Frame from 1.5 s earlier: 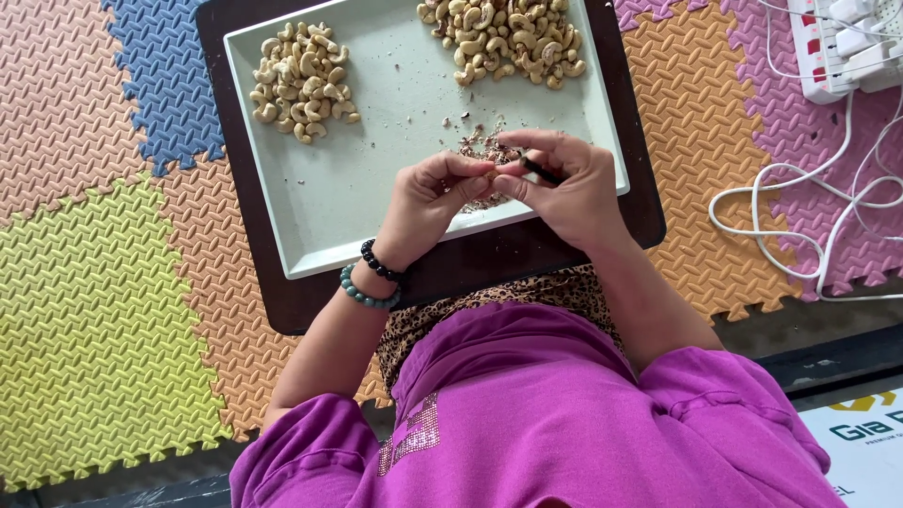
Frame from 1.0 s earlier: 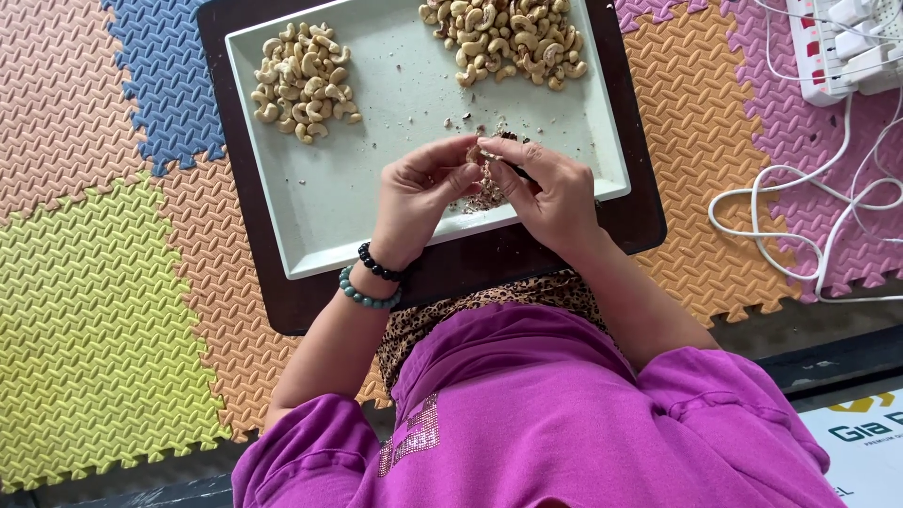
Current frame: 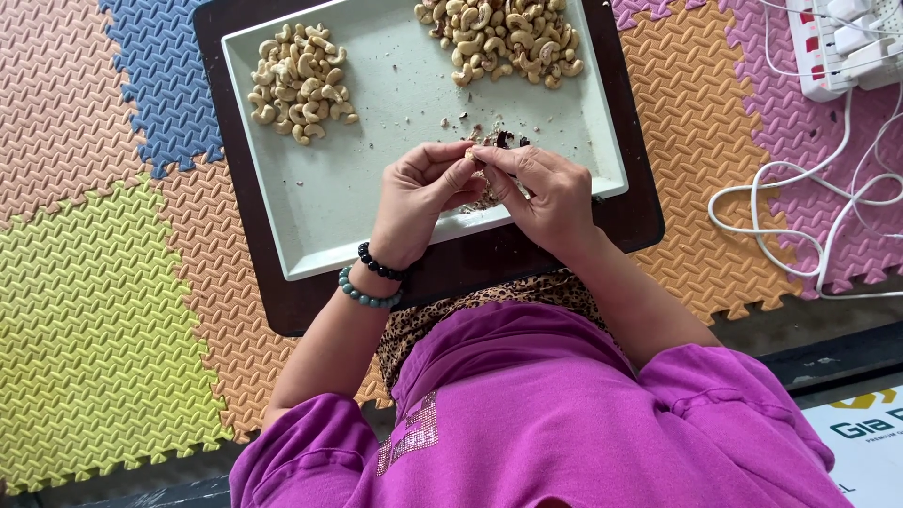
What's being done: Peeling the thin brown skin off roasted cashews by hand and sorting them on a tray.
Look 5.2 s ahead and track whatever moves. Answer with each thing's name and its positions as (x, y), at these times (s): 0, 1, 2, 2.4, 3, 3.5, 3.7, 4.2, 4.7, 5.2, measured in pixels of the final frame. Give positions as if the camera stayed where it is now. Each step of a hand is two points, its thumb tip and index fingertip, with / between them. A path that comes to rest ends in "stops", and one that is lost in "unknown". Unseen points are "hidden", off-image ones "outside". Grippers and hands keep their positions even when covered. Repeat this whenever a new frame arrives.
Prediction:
left hand: (467, 163)/(467, 146) (474, 167)/(471, 147) (475, 159)/(474, 140) (474, 165)/(474, 147) (471, 159)/(471, 142) (472, 165)/(470, 148) (475, 164)/(474, 148) (472, 162)/(472, 145) (478, 165)/(474, 147) (485, 171)/(480, 154)

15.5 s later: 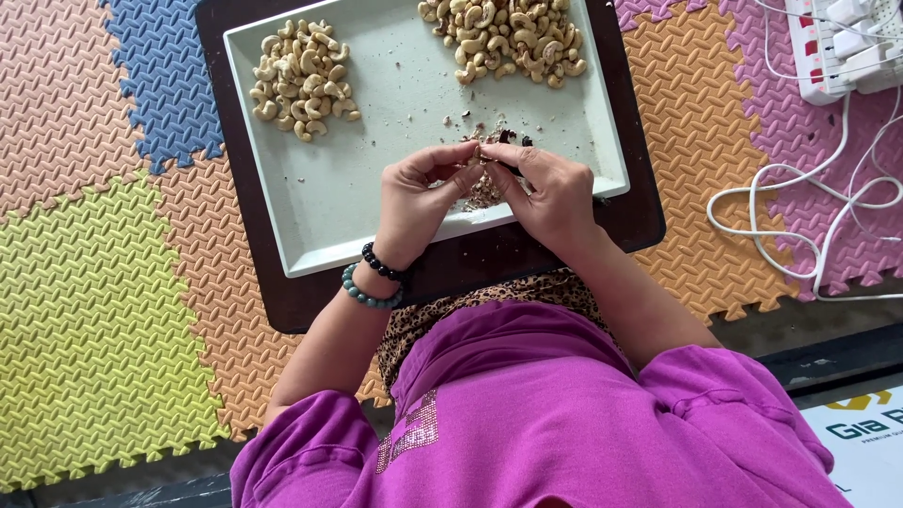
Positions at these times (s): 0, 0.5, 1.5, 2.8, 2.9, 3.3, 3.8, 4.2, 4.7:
left hand: (484, 170)/(475, 145) (479, 166)/(469, 142) (476, 163)/(469, 146) (478, 167)/(473, 152) (478, 166)/(472, 151) (478, 166)/(473, 148) (476, 164)/(470, 140) (478, 165)/(470, 142) (465, 152)/(474, 139)
right hand: (484, 159)/(479, 148) (488, 158)/(482, 143) (490, 166)/(480, 154) (490, 162)/(482, 142) (489, 159)/(481, 142) (501, 152)/(489, 131) (489, 160)/(482, 141) (486, 159)/(479, 146) (502, 151)/(492, 140)

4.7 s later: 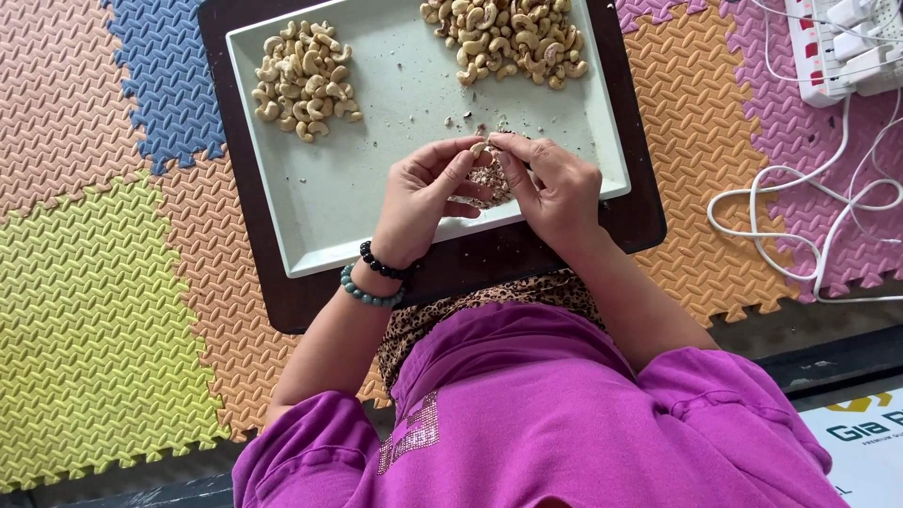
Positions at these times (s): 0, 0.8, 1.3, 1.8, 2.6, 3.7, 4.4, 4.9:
small black-handled peeling knife: (526, 167) (524, 166) (515, 144) (523, 172) (522, 174) (517, 169) (517, 173) (521, 166)
roasted cashew: (467, 75) (467, 75) (457, 87) (479, 149) (478, 146) (479, 145) (480, 145) (485, 155)
left hand: (466, 152)/(476, 139) (387, 68)/(392, 52) (457, 96)/(452, 85) (472, 159)/(472, 133) (468, 157)/(474, 141) (469, 158)/(473, 129) (473, 157)/(473, 133) (479, 166)/(478, 138)
right hand: (503, 151)/(494, 140) (499, 159)/(492, 138) (514, 145)/(516, 122) (491, 160)/(486, 146) stops

